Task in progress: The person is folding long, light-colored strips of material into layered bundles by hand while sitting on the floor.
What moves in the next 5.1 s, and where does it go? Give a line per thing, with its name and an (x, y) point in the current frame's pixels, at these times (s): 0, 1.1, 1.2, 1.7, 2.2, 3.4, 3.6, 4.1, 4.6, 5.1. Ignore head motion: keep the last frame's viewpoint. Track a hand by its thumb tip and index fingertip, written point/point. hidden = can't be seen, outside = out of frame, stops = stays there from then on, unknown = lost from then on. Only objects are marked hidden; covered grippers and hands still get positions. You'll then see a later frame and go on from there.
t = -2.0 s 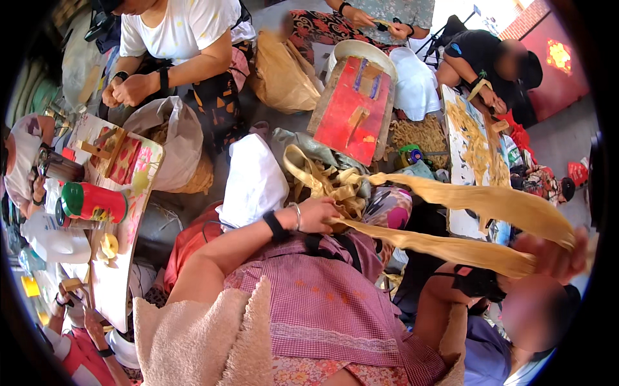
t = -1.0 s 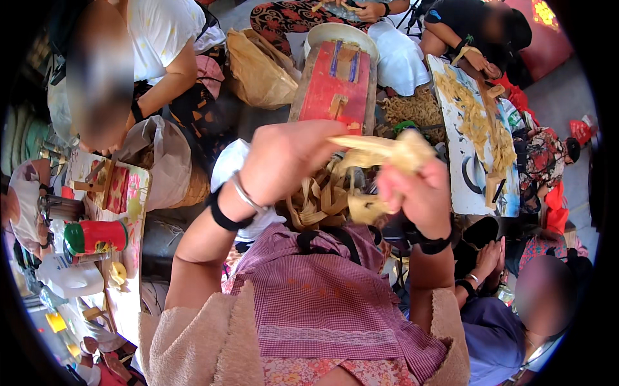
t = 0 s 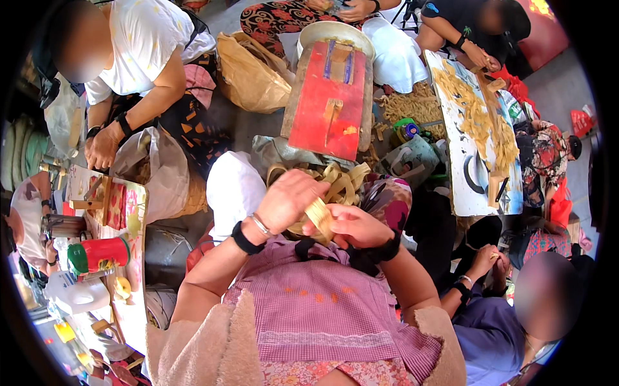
long pale yellow strip: (320, 216) (337, 202) (329, 212) (334, 219) (328, 207) (332, 210) (327, 212) (325, 214) (332, 208) (342, 147)
left hand: (307, 196)/(319, 181) (326, 207)/(331, 196) (321, 205)/(324, 199) (325, 216)/(331, 207) (326, 209)/(324, 202) (314, 203)/(314, 213) (311, 199)/(317, 202) (313, 196)/(318, 201) (317, 209)/(312, 209) (321, 144)/(318, 140)
right hand: (331, 223)/(317, 223) (338, 208)/(332, 199) (343, 203)/(334, 203) (347, 196)/(338, 200) (335, 201)/(330, 201) (357, 215)/(353, 214) (351, 216)/(348, 211) (349, 212)/(345, 203) (359, 208)/(352, 199) (360, 155)/(359, 148)

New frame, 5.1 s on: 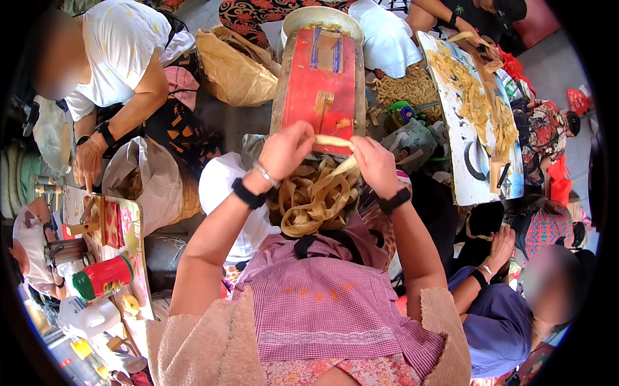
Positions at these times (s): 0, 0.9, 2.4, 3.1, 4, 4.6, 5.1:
long pale yellow strip: (335, 143) (337, 194) (325, 210) (330, 217) (327, 173) (328, 218) (330, 212)
left hand: (312, 142)/(309, 137) (303, 197)/(311, 191) (318, 211)/(313, 212) (321, 216)/(317, 217) (307, 175)/(320, 156) (306, 194)/(312, 204) (321, 206)/(327, 201)
right hand: (355, 150)/(354, 142) (346, 217)/(335, 215) (337, 214)/(329, 213) (344, 214)/(341, 217) (334, 178)/(331, 185) (331, 227)/(334, 220) (336, 226)/(329, 214)

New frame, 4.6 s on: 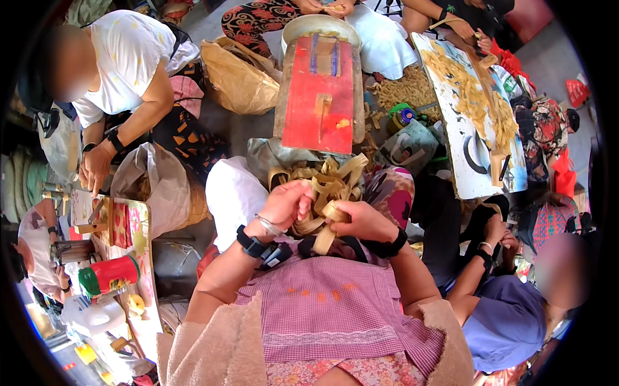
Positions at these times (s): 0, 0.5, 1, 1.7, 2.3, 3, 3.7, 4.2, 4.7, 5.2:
long pale yellow strip: (332, 213) (333, 207) (335, 202) (332, 212) (338, 212) (333, 208) (333, 212) (331, 126) (325, 189) (337, 192)
left hand: (309, 190)/(315, 200) (325, 203)/(330, 199) (325, 205)/(328, 197) (327, 210)/(324, 200) (314, 209)/(313, 220) (318, 211)/(321, 203) (321, 208)/(318, 208) (313, 121)/(311, 118) (306, 182)/(321, 171) (313, 190)/(320, 189)
right hand: (334, 222)/(337, 216) (339, 220)/(332, 209) (346, 202)/(338, 203) (340, 215)/(326, 209) (361, 207)/(359, 209) (349, 205)/(346, 205) (350, 209)/(348, 207) (346, 129)/(347, 129) (330, 197)/(323, 199) (333, 204)/(331, 190)

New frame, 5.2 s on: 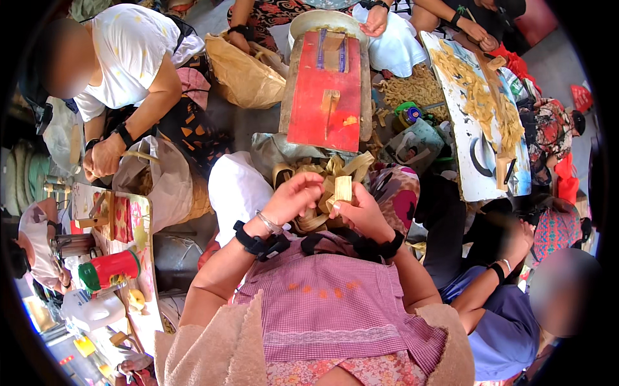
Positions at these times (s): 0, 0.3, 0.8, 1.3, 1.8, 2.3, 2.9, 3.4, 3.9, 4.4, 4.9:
long pale yellow strip: (341, 190) (337, 207) (332, 204) (330, 211) (328, 219) (333, 215) (348, 128) (334, 187) (339, 198) (332, 207) (327, 212)
left hand: (317, 188)/(325, 187) (327, 208)/(331, 200) (330, 206)/(325, 202) (320, 209)/(318, 209) (327, 204)/(329, 206) (320, 215)/(314, 213) (312, 129)/(309, 126) (305, 191)/(309, 184) (329, 216)/(335, 206) (328, 208)/(325, 203) (324, 216)/(316, 216)
right hand: (338, 202)/(336, 189) (345, 200)/(336, 197) (336, 210)/(334, 200) (343, 215)/(337, 215) (347, 214)/(347, 216) (350, 212)/(348, 211) (358, 128)/(363, 132) (349, 206)/(337, 201) (340, 201)/(332, 195) (334, 212)/(330, 203) (334, 216)/(327, 215)

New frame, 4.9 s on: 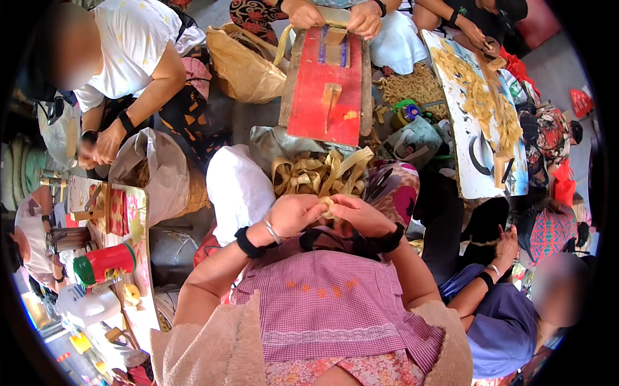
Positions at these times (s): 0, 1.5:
long pale yellow strip: (327, 206) (355, 133)
left hand: (323, 210)/(316, 210) (300, 131)/(297, 129)
right hand: (333, 209)/(327, 209) (365, 131)/(367, 139)

